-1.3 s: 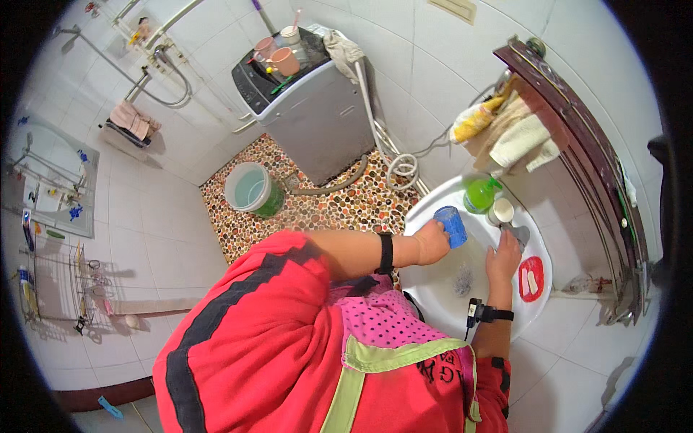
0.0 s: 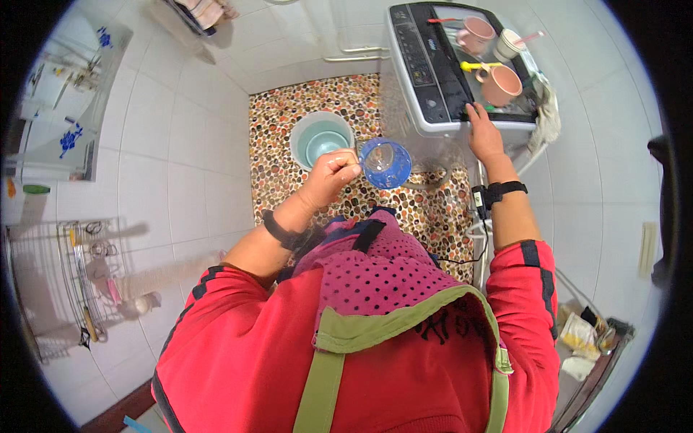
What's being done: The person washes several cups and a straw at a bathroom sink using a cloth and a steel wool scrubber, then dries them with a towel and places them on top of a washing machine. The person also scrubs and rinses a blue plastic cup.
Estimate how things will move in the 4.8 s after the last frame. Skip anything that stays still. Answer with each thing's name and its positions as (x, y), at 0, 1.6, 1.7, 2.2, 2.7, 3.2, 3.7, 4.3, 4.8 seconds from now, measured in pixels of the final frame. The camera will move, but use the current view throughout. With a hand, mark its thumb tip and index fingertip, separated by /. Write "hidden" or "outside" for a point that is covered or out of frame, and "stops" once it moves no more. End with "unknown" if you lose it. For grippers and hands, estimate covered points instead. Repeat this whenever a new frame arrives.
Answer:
blue plastic cup: (384, 163) (449, 64) (443, 53) (441, 2) (445, 9) (441, 11) (450, 4) stops
green toothbrush: (491, 109) (489, 69) (474, 54) outside outside outside outside stops
left hand: (360, 169)/(348, 177) (425, 66)/(419, 78) (421, 50)/(415, 62) outside/(430, 6) (437, 5)/(436, 12) (433, 10)/(432, 17) (432, 29)/(436, 32) (468, 80)/(465, 63) (477, 88)/(472, 76)
right hand: (475, 129)/(469, 106) (514, 223)/(515, 215) (511, 224)/(510, 217) (485, 252)/(483, 249) (478, 254)/(477, 252) (478, 248)/(476, 246) (476, 271)/(476, 268) (486, 301)/(486, 296) (488, 291)/(489, 286)

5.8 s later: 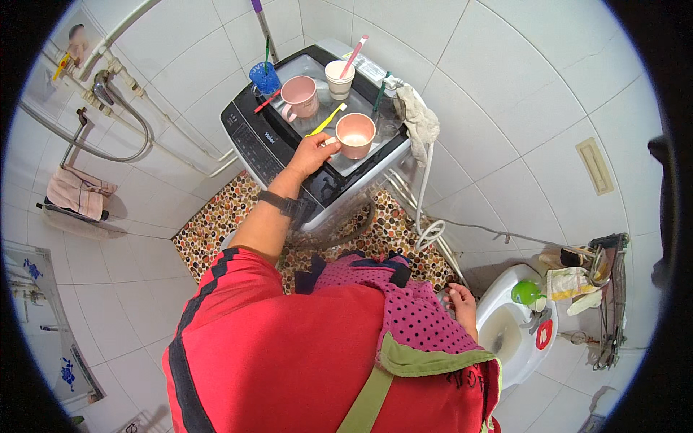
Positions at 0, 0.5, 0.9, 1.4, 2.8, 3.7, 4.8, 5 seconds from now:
peach mug with handle: (354, 135) (355, 135) (355, 135) (354, 136) (436, 278) (469, 305) (502, 320) (502, 325)
steel wool scrubber: (498, 341) (498, 341) (498, 341) (498, 341) (498, 341) (497, 339) (524, 338) (514, 345)
left hand: (340, 144)/(339, 147) (341, 146)/(339, 150) (340, 146)/(338, 151) (340, 148)/(340, 153) (413, 262)/(415, 253) (450, 272)/(453, 276) (504, 296)/(502, 298) (509, 310)/(507, 312)
right hand: (452, 290)/(450, 285) (451, 291)/(449, 286) (449, 292)/(448, 287) (447, 294)/(445, 289) (423, 295)/(452, 259) (483, 344)/(494, 338) (517, 339)/(522, 335) (505, 337)/(513, 331)

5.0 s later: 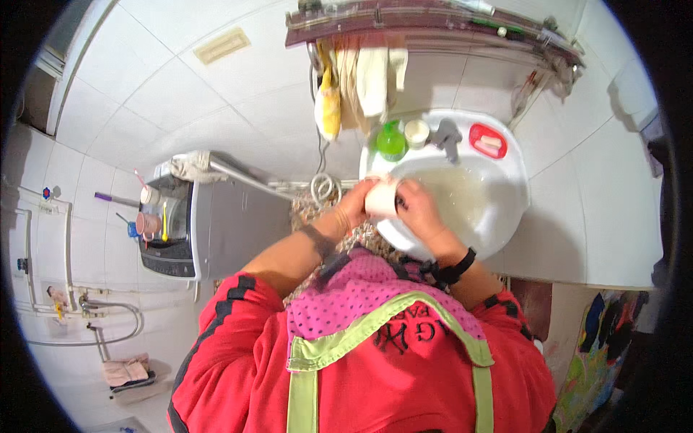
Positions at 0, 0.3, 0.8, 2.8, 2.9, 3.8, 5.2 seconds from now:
peach mug with handle: (381, 197) (393, 201) (382, 182) (407, 166) (407, 169) (416, 167) (406, 168)
left hand: (374, 179)/(385, 181) (391, 185)/(392, 176) (382, 166)/(382, 156) (411, 155)/(413, 136) (411, 156)/(411, 139) (417, 158)/(416, 132) (412, 148)/(408, 136)
right hand: (399, 202)/(397, 190) (389, 203)/(380, 188) (363, 189)/(353, 175) (404, 160)/(394, 145) (389, 171)/(388, 149) (420, 154)/(403, 142) (393, 173)/(387, 155)

